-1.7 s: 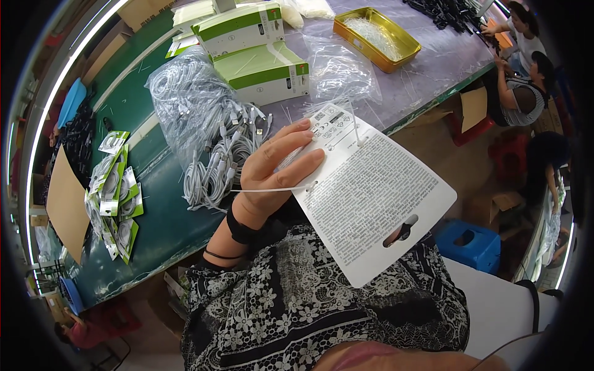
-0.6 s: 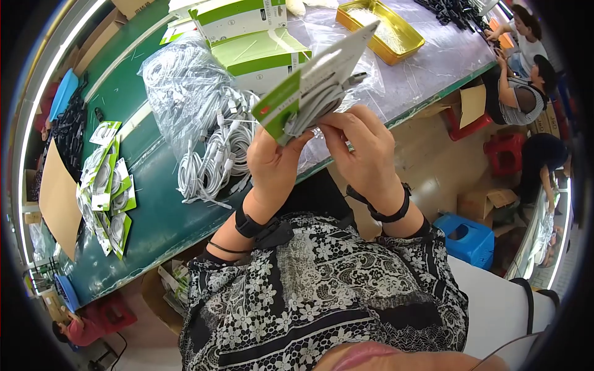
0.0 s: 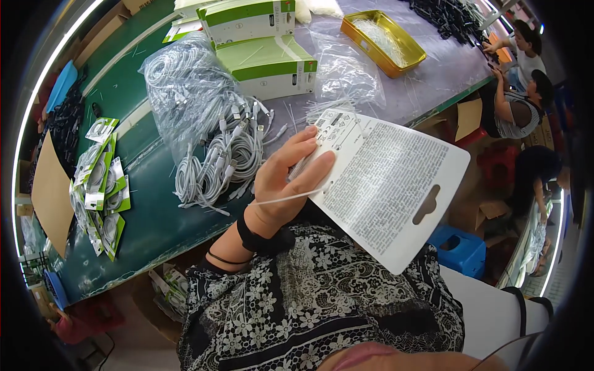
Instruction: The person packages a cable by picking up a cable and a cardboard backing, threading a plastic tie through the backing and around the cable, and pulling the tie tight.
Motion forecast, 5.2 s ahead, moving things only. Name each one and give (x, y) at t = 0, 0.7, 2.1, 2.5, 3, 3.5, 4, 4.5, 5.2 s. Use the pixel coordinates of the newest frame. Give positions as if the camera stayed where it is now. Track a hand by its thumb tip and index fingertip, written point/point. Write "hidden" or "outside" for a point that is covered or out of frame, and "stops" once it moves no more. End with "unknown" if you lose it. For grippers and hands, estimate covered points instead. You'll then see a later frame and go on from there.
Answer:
green and white card with tied USB cable: (382, 184) (382, 181) (308, 106) (309, 105) (308, 117) (311, 116) (309, 123) (310, 128) (306, 128)
white plastic zip tie: (356, 121) (363, 122) (318, 160) (320, 150) hidden hidden hidden hidden hidden
left hand: (325, 169)/(333, 155) (326, 171)/(335, 158) (304, 151)/(303, 129) (301, 146)/(301, 127) (297, 142)/(307, 131) (299, 140)/(295, 126) (302, 145)/(303, 134) (304, 148)/(301, 135) (310, 157)/(305, 145)
right hand: (329, 148)/(330, 133) (329, 160)/(331, 144) (324, 146)/(325, 119) (319, 147)/(323, 122) (318, 146)/(317, 127) (319, 165)/(310, 164) (326, 120)/(326, 116) (328, 112)/(342, 96) (295, 148)/(304, 127)

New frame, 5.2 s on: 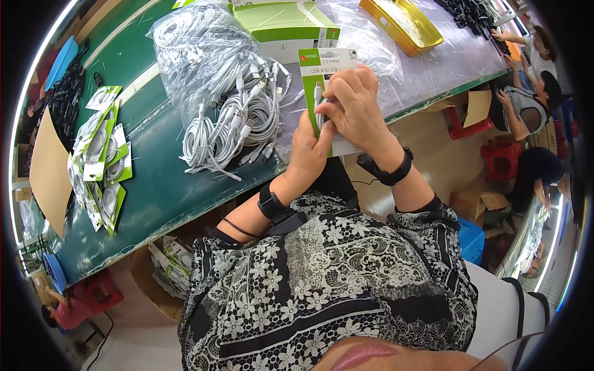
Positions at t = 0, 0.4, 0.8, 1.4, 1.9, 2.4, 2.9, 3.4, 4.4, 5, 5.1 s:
green and white card with tied USB cable: (327, 93) (333, 102) (336, 114) (320, 102) (324, 94) (322, 106) (317, 102) (309, 101) (82, 133) (89, 137) (89, 137)
coiled white USB cable: hidden hidden hidden hidden hidden hidden hidden hidden (202, 140) (202, 143) (184, 131)
left hand: (328, 122)/(323, 110) (318, 118)/(324, 110) (320, 120)/(326, 122) (310, 111)/(310, 109) (340, 136)/(335, 118) (332, 145)/(331, 132) (308, 123)/(312, 110) (303, 129)/(296, 111) (82, 151)/(87, 142) (202, 156)/(192, 146) (195, 156)/(186, 146)
right hand: (316, 111)/(326, 91) (365, 87)/(364, 73) (330, 124)/(325, 106) (349, 97)/(361, 67) (333, 104)/(355, 73) (334, 107)/(348, 78) (343, 101)/(342, 77) (321, 122)/(324, 98) (278, 120)/(273, 117) (254, 132)/(243, 125) (254, 133)/(243, 121)

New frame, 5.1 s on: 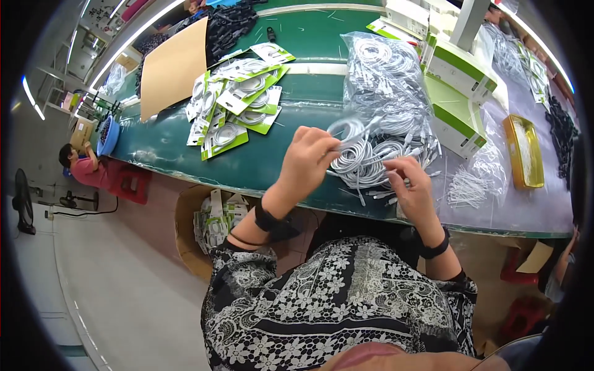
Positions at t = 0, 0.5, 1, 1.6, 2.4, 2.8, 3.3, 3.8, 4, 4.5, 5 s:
coiled white USB cable: (347, 136) (423, 153) (433, 160) (440, 166) (433, 161) (435, 165) (430, 169) (431, 178) (429, 182) (436, 177) (455, 171)
left hand: (339, 158)/(338, 147) (398, 174)/(403, 164) (411, 151)/(422, 157) (413, 156)/(425, 162) (411, 154)/(422, 159) (410, 157)/(423, 161) (411, 156)/(425, 166) (423, 170)/(426, 177) (425, 174)/(426, 175) (425, 174)/(427, 177) (441, 146)/(440, 142)
right hand: (392, 174)/(390, 161) (440, 172)/(429, 160) (452, 185)/(444, 176) (457, 191)/(449, 192) (452, 179)/(445, 179) (455, 183)/(447, 179) (452, 181)/(445, 174) (446, 185)/(436, 179) (442, 192)/(433, 187) (455, 189)/(447, 176) (462, 186)/(455, 173)

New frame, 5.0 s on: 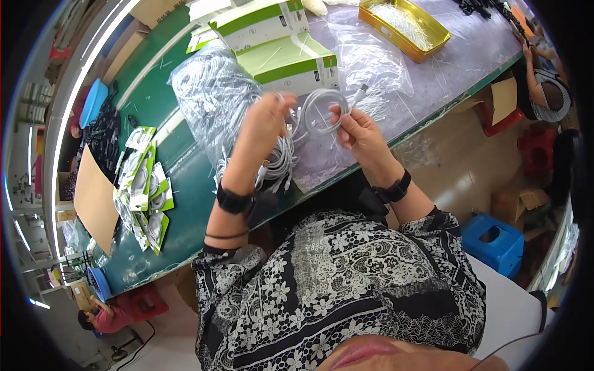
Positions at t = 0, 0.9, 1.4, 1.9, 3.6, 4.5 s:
coiled white USB cable: (325, 111) (312, 75) (294, 93) (282, 100) (301, 116) (301, 124)
green and white backing card: hidden (304, 73) (294, 93) (292, 99) (310, 121) (305, 131)
left hand: (291, 105)/(290, 101) (278, 77)/(278, 66) (298, 110)/(301, 105) (281, 111)/(293, 111) (309, 142)/(316, 138) (307, 144)/(312, 135)
right hand: (345, 116)/(330, 111) (326, 88)/(318, 87) (311, 109)/(304, 108) (336, 117)/(339, 95) (323, 135)/(319, 126) (324, 143)/(309, 133)

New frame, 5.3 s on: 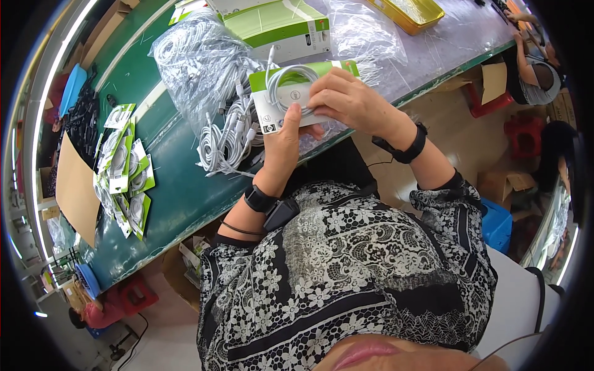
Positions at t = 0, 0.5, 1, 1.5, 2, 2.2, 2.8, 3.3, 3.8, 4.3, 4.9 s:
coiled white USB cable: (292, 89) (259, 68) (245, 63) (240, 69) (236, 61) (222, 64) hidden hidden (254, 64) (277, 66) (296, 73)
green and white backing card: (303, 96) (279, 72) (270, 66) (268, 67) (245, 54) (242, 36) (232, 43) (237, 47) (296, 60) (296, 69) (299, 74)
white plastic zip tie: hidden hidden hidden hidden (272, 84) (262, 88) (255, 89) (250, 90) hidden hidden (311, 94)
left hand: (295, 104)/(302, 96) (262, 82)/(269, 75) (242, 77)/(252, 69) (235, 83)/(246, 73) (228, 80)/(242, 73) (223, 83)/(238, 73) (221, 83)/(235, 77) (223, 85)/(237, 77) (250, 85)/(281, 77) (276, 86)/(288, 78) (290, 95)/(294, 85)
right hand: (319, 119)/(315, 105) (365, 87)/(364, 80) (330, 86)/(329, 84) (318, 88)/(315, 90) (293, 85)/(294, 81) (289, 88)/(289, 83) (281, 93)/(281, 89) (275, 96)/(275, 88) (311, 91)/(303, 76) (316, 103)/(309, 96) (320, 93)/(316, 91)

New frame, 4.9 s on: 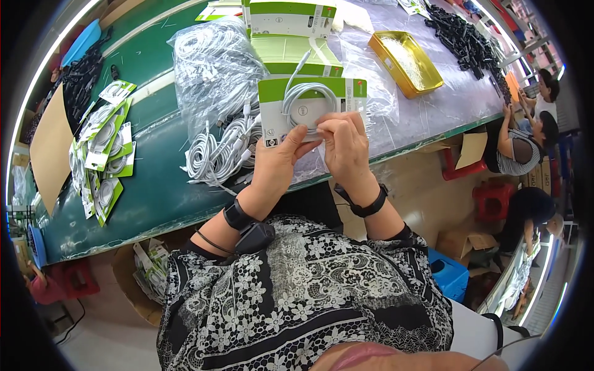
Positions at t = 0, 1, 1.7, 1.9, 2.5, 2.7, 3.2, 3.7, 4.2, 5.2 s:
coiled white USB cable: (310, 108) (399, 208) (377, 186) (377, 205) (376, 245) (378, 242) (379, 245) (311, 122) (313, 116) (307, 116)
green and white backing card: (312, 109) (356, 157) (353, 154) (358, 164) (354, 170) (355, 167) (359, 174) (304, 106) (307, 109) (296, 107)
white plastic zip tie: (317, 131) hidden hidden hidden hidden hidden hidden (315, 171) (315, 136) (308, 121)
left hand: (299, 127)/(303, 119) (316, 164)/(338, 153) (324, 163)/(335, 146) (324, 174)/(337, 157) (322, 175)/(334, 160) (326, 176)/(339, 160) (323, 173)/(340, 165) (297, 137)/(297, 124) (299, 133)/(302, 119) (297, 135)/(289, 118)
right hand: (325, 133)/(324, 129) (316, 165)/(319, 133) (308, 161)/(302, 137) (308, 163)/(298, 143) (349, 143)/(316, 126) (338, 147)/(312, 133) (364, 140)/(329, 132) (317, 165)/(316, 150) (323, 141)/(326, 129) (326, 136)/(321, 122)

